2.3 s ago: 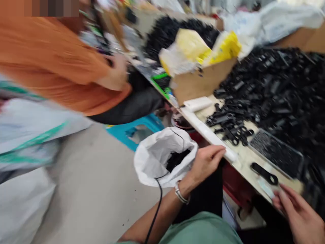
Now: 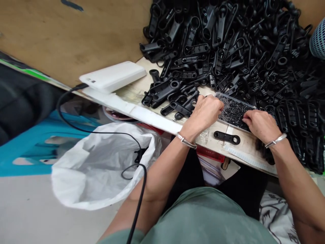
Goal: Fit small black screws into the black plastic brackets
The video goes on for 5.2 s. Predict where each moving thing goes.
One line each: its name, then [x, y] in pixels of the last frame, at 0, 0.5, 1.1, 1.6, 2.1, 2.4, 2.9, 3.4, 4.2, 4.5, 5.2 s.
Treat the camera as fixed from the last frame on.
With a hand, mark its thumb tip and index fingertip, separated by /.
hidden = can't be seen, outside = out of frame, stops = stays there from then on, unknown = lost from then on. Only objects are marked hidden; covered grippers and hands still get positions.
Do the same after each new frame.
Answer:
small black screw: hidden hidden [249, 114] [250, 125] [244, 126] [234, 125] [242, 134] [241, 144] hidden hidden hidden
left hand: [171, 111]/[171, 115] [174, 116]/[175, 122] [184, 109]/[186, 108] [197, 127]/[190, 117] [199, 133]/[190, 123] [199, 136]/[191, 127] [198, 136]/[194, 132] [177, 142]/[178, 142] [179, 144]/[180, 144] [178, 144]/[183, 146] [178, 145]/[183, 148]
right hand: [197, 120]/[197, 121] [202, 120]/[197, 121] [196, 116]/[196, 113] [197, 127]/[197, 123] [192, 130]/[194, 128] [195, 133]/[194, 129] [195, 135]/[192, 135] [197, 144]/[195, 145] [189, 144]/[189, 146] [191, 146]/[190, 152] [193, 143]/[193, 149]

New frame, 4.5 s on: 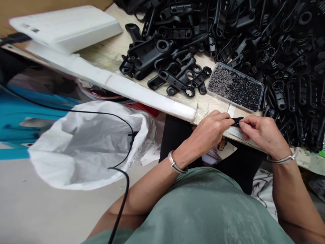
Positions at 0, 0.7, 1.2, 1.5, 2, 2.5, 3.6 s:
black plastic bracket: [235, 121] [233, 119] [238, 122] [253, 123] [261, 135] outside [284, 130]
left hand: [179, 125]/[184, 127] [179, 126]/[184, 129] [181, 125]/[185, 126] [188, 127]/[193, 125] [189, 129]/[193, 126] [174, 121]/[183, 115] [146, 76]/[147, 83]
right hand: [193, 127]/[192, 134] [195, 124]/[194, 131] [188, 124]/[188, 127] [199, 123]/[205, 112] [197, 119]/[197, 112] [260, 127]/[267, 108] [240, 125]/[241, 118]

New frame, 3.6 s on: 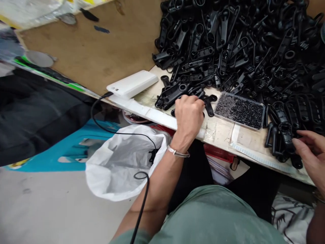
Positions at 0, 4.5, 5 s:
small black screw: hidden [240, 115] [251, 128]
left hand: [155, 105]/[156, 109] [194, 129]/[188, 121] [198, 136]/[192, 124]
right hand: [243, 141]/[245, 133] [197, 132]/[200, 129] [197, 134]/[201, 130]

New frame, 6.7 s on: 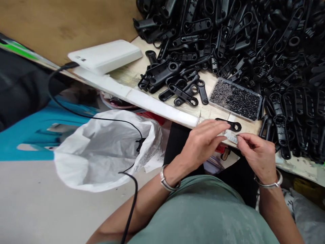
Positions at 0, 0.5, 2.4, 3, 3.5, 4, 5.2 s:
black plastic bracket: [229, 125] [228, 128] [228, 129] [247, 130] [244, 129] outside [289, 135]
black plastic bracket: [203, 92] [203, 92] [203, 92] [203, 92] [203, 92] [203, 92] [212, 86]
left hand: [178, 135]/[183, 128] [173, 130]/[174, 134] [174, 130]/[176, 135] [180, 135]/[184, 136] [179, 136]/[183, 139] [181, 142]/[192, 138] [154, 94]/[157, 91]
right hand: [191, 137]/[187, 139] [196, 134]/[192, 135] [189, 131]/[186, 137] [195, 126]/[199, 118] [190, 124]/[195, 117] [251, 126]/[252, 108] unknown

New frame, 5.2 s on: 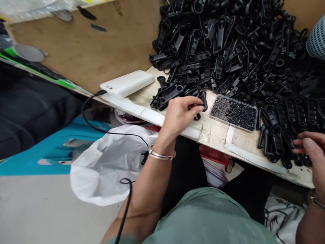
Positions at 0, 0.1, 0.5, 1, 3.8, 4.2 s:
black plastic bracket: [204, 101] [206, 105] [230, 138] [229, 138] [192, 112] [192, 112]
left hand: [155, 110]/[157, 108] [157, 112]/[156, 108] [171, 135]/[172, 125] [177, 140]/[182, 138] [105, 243]/[104, 226] [118, 180]/[142, 159]

